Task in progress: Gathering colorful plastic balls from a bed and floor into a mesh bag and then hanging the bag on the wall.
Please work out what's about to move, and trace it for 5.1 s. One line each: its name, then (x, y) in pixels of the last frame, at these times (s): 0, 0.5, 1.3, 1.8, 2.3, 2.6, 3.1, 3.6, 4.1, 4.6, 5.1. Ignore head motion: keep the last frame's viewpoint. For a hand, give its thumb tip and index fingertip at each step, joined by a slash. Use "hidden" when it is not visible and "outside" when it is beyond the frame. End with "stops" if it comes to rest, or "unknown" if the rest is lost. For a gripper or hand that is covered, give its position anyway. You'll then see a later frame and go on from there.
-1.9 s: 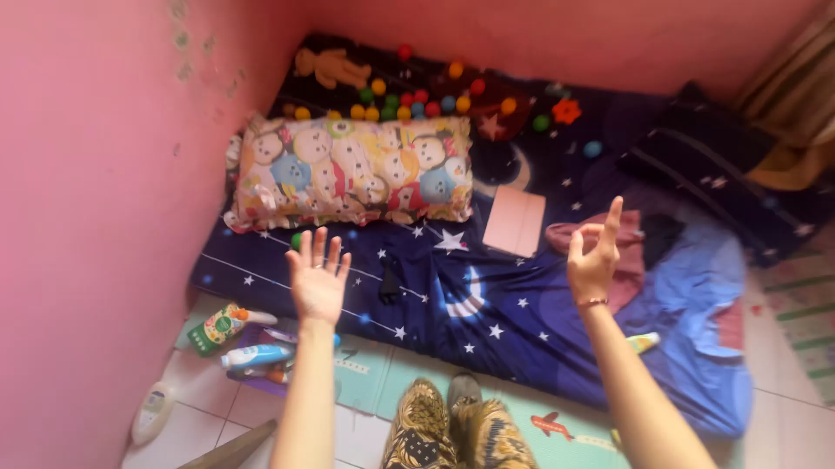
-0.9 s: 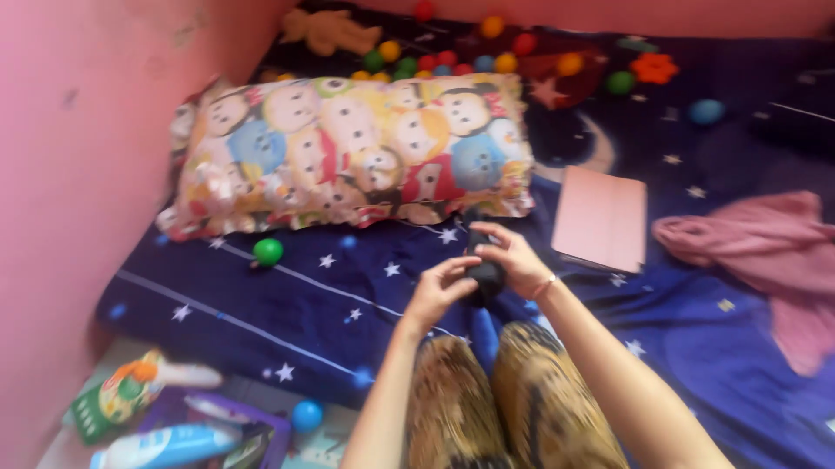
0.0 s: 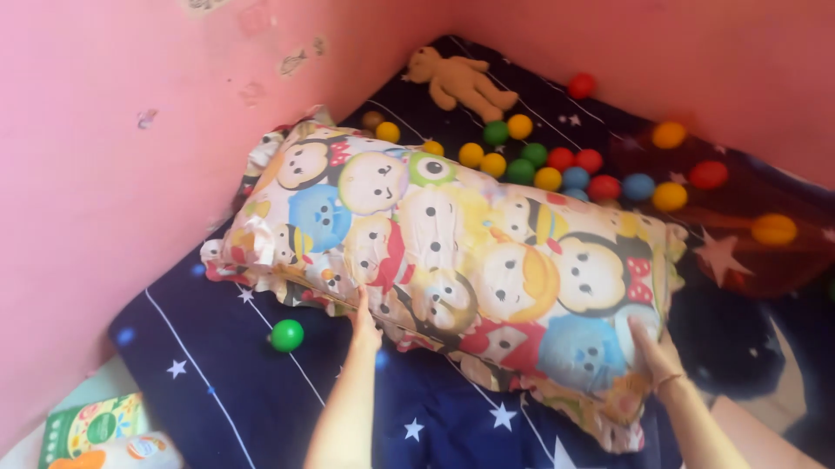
cartoon print pillow: (450, 267) (452, 290) (120, 278) (47, 277) stops
red mesh bag: (731, 215) (731, 215) (731, 215) (731, 215) (731, 215) (701, 199) (637, 319) outside outside outside outside
left hand: (362, 288)/(346, 303) (300, 211)/(311, 203) outside (355, 330)/(334, 305) (520, 324)/(478, 279) (505, 332)/(465, 282) (505, 286)/(497, 302) outside (262, 439)/(306, 415) outside/(309, 450) (194, 374)/(193, 372)
right hand: (631, 319)/(637, 316) (672, 352)/(641, 337) (322, 81)/(326, 104) (505, 275)/(504, 277) (633, 292)/(655, 276) (638, 284)/(635, 277) (496, 392)/(486, 396) (578, 447)/(572, 415) outside/(343, 459) (266, 454)/(290, 444) outside

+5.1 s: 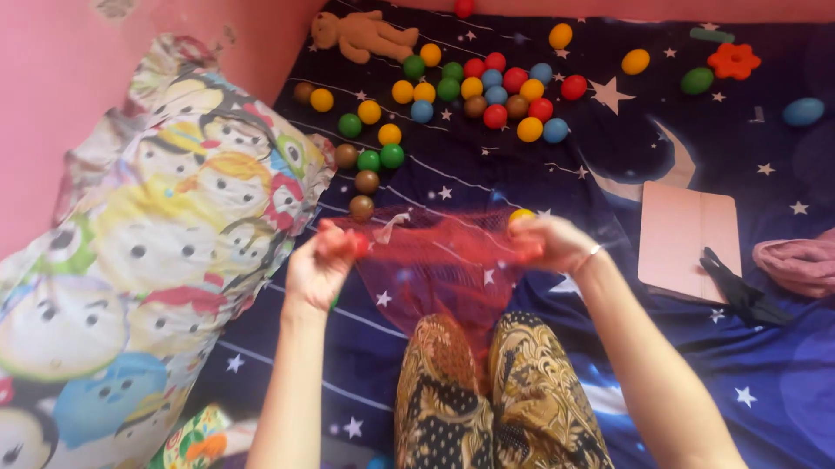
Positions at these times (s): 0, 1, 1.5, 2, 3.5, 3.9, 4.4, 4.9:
red mesh bag: (437, 274) (478, 219) (423, 271) (393, 282) (392, 301) (446, 245) (434, 197) (418, 143)
yellow ball: (522, 219) (477, 159) (470, 256) (470, 256) (470, 256) (460, 250) (476, 234) (428, 178)
green ball: (361, 268) (361, 268) (351, 281) (391, 258) (393, 281) (467, 276) (457, 254) (407, 183)
red ball: (377, 189) (377, 189) (377, 189) (377, 189) (377, 189) (499, 265) (485, 254) (416, 190)
left hand: (328, 230)/(328, 226) (428, 230)/(434, 224) (389, 314)/(406, 303) (370, 297)/(384, 283) (332, 296)/(343, 275) (392, 224)/(410, 216) (362, 193)/(370, 194) (402, 139)/(400, 135)
right hand: (524, 217)/(527, 224) (475, 177)/(461, 149) (355, 302)/(329, 285) (396, 268)/(370, 260) (415, 244)/(412, 241) (490, 194)/(482, 200) (464, 175)/(460, 183) (455, 147)/(456, 150)

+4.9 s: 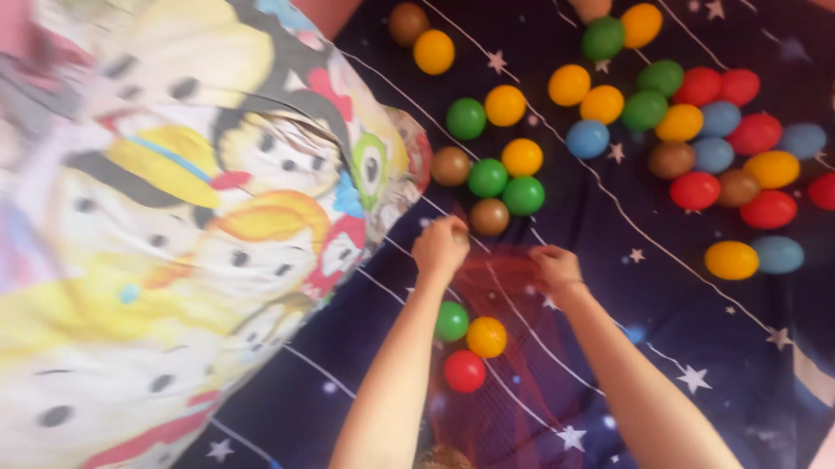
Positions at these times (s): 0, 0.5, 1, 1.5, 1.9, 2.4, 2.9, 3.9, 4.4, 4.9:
red mesh bag: (502, 339) (510, 345) (496, 337) (482, 341) (503, 311) (533, 327) (493, 305) (480, 301) (472, 303) (486, 285)
yellow ball: (487, 337) (494, 375) stops
green ball: (450, 320) (454, 357) stops
red ball: (465, 371) (462, 401) stops
brown ball: (489, 216) (486, 213) (465, 303) (487, 340) stops
green ball: (523, 195) (523, 195) (523, 195) (534, 185) (543, 177) (506, 232) (501, 321) stops
green ball: (488, 179) (488, 179) (488, 179) (458, 211) (564, 125) (526, 185) (456, 298) stops
brown ball: (450, 167) (450, 167) (450, 167) (450, 167) (450, 167) (450, 167) (450, 167) (420, 170) (480, 265) (480, 265)
green ball: (466, 119) (466, 119) (466, 119) (466, 119) (466, 119) (466, 119) (466, 119) (466, 119) (466, 119) (477, 145)
yellow ball: (505, 106) (505, 106) (505, 106) (505, 106) (505, 106) (505, 106) (505, 106) (505, 106) (505, 106) (506, 166)
left hand: (462, 234)/(461, 222) (436, 275)/(450, 266) (402, 259)/(422, 239) (391, 271)/(405, 253) (413, 246)/(426, 230) (466, 220)/(481, 206) (413, 241)/(429, 230) (417, 239)/(421, 232) (390, 232)/(410, 225) (407, 240)/(412, 241)
right hand: (532, 251)/(530, 253) (473, 239)/(476, 208) (455, 333)/(455, 320) (467, 240)/(443, 198) (541, 148)/(589, 100) (505, 209)/(555, 159) (490, 206)/(480, 197) (428, 195)/(406, 165) (466, 222)/(468, 222) (485, 164)/(469, 132)

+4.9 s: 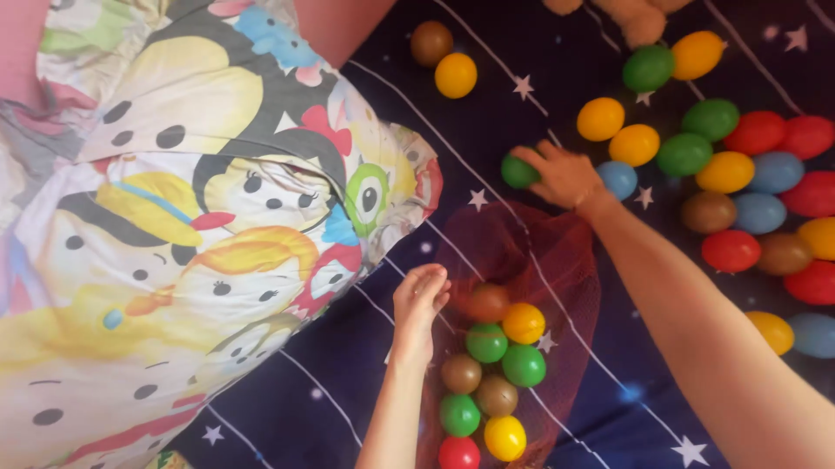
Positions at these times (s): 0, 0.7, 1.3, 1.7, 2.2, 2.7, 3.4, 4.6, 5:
red mesh bag: (515, 326) (523, 333) (521, 300) (519, 314) (515, 290) (491, 301) (495, 297) (498, 320) (482, 342)
green ball: (519, 169) (512, 262) (444, 319) stops
yellow ball: (538, 214) (535, 284) (557, 345) stops
blue ball: (617, 180) (617, 180) (592, 198) (543, 215) (485, 316) stops
yellow ball: (634, 145) (634, 145) (606, 158) (564, 165) (465, 283) stops
yellow ball: (600, 119) (600, 119) (600, 119) (600, 119) (576, 126) (543, 306) stops
yellow ball: (455, 74) (455, 74) (455, 74) (455, 74) (455, 74) (455, 74) (436, 69) (435, 101) (518, 162)
brown ball: (432, 43) (432, 43) (432, 43) (432, 43) (432, 43) (432, 43) (418, 42) (424, 60) (471, 249)
left hand: (436, 271)/(440, 267) (489, 226)/(491, 193) (502, 237)/(499, 204) (512, 226)/(498, 194) (477, 213)/(464, 185) (421, 185)/(432, 181) (414, 201)/(433, 202) (418, 208)/(438, 207) (413, 206)/(428, 198)
right hand: (525, 188)/(511, 152) (523, 280)/(511, 234) (586, 182)/(604, 145) (547, 191)/(583, 153) (567, 153)/(568, 110) (486, 140)/(499, 89) (440, 93)/(416, 65) (429, 99)/(415, 59) (466, 275)/(461, 259)

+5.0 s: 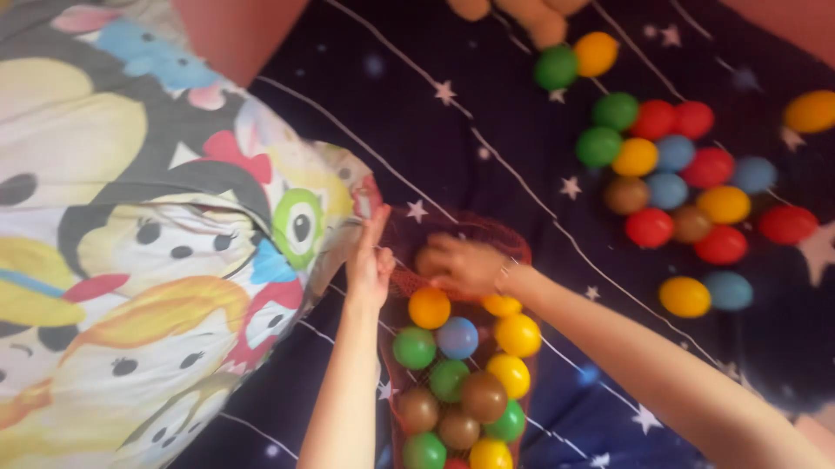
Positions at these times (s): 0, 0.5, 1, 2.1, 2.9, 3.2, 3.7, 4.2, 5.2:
red mesh bag: (463, 352) (536, 344) (596, 314) (590, 319) (582, 322) (568, 314) (575, 317) (577, 313) (569, 302)
yellow ball: (459, 169) (648, 293) stops
brown ball: (433, 261) (489, 265) (562, 270) hidden hidden hidden hidden hidden hidden
brown ball: (626, 195) (616, 183) (608, 179) (651, 258) stops
red ball: (648, 227) (631, 212) (622, 218) (652, 290) stops
yellow ball: (685, 297) (685, 297) (685, 297) (638, 207) hidden hidden hidden hidden hidden
red ball: (720, 244) (720, 244) (720, 244) (720, 244) (689, 203) (702, 191) (712, 196) stops
brown ball: (691, 223) (691, 223) (691, 223) (691, 223) (691, 223) (691, 223) (641, 180) (567, 240) hidden
blue ball: (667, 190) (667, 190) (667, 190) (667, 190) (667, 190) (667, 190) (662, 179) (657, 167) (584, 235)
left hand: (367, 223)/(382, 211) (512, 210)/(529, 196) (585, 190)/(586, 163) (584, 188)/(579, 159) (585, 200)/(581, 174) (575, 192)/(569, 168) (563, 196)/(560, 174) (552, 194)/(547, 173) (537, 193)/(534, 171)
right hand: (434, 286)/(427, 270) (600, 202)/(622, 171) (597, 206)/(592, 173) (633, 209)/(641, 172) (638, 209)/(673, 187) (641, 202)/(648, 171) (599, 201)/(635, 158) (608, 187)/(633, 143) (580, 181)/(604, 138)

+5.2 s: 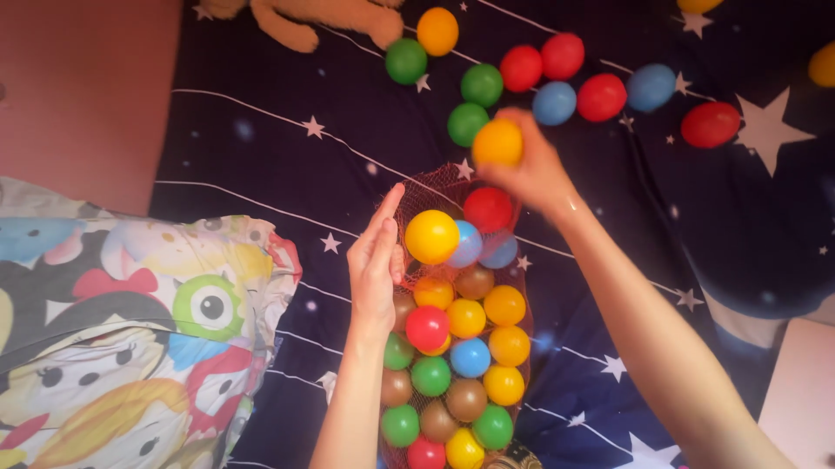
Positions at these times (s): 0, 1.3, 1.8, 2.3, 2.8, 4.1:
red mesh bag: (457, 319) (488, 423) outside (504, 250) (495, 146) (470, 163)
blue ball: (470, 357) outside hidden hidden hidden hidden
red ball: (427, 327) outside hidden hidden hidden hidden
red ball: (488, 208) (564, 368) hidden hidden hidden hidden
green ball: (467, 124) (433, 400) outside hidden hidden hidden
red ball: (601, 96) (601, 96) (601, 96) (601, 96) (601, 76) (492, 116)
left hand: (391, 217)/(398, 188) (330, 400)/(301, 301) outside (393, 215)/(401, 217) (452, 79)/(467, 58) (426, 97)/(431, 82)
right hand: (480, 171)/(500, 115) (651, 228)/(633, 221) outside (616, 179)/(601, 194) (542, 131)/(543, 89) (595, 31)/(586, 21)

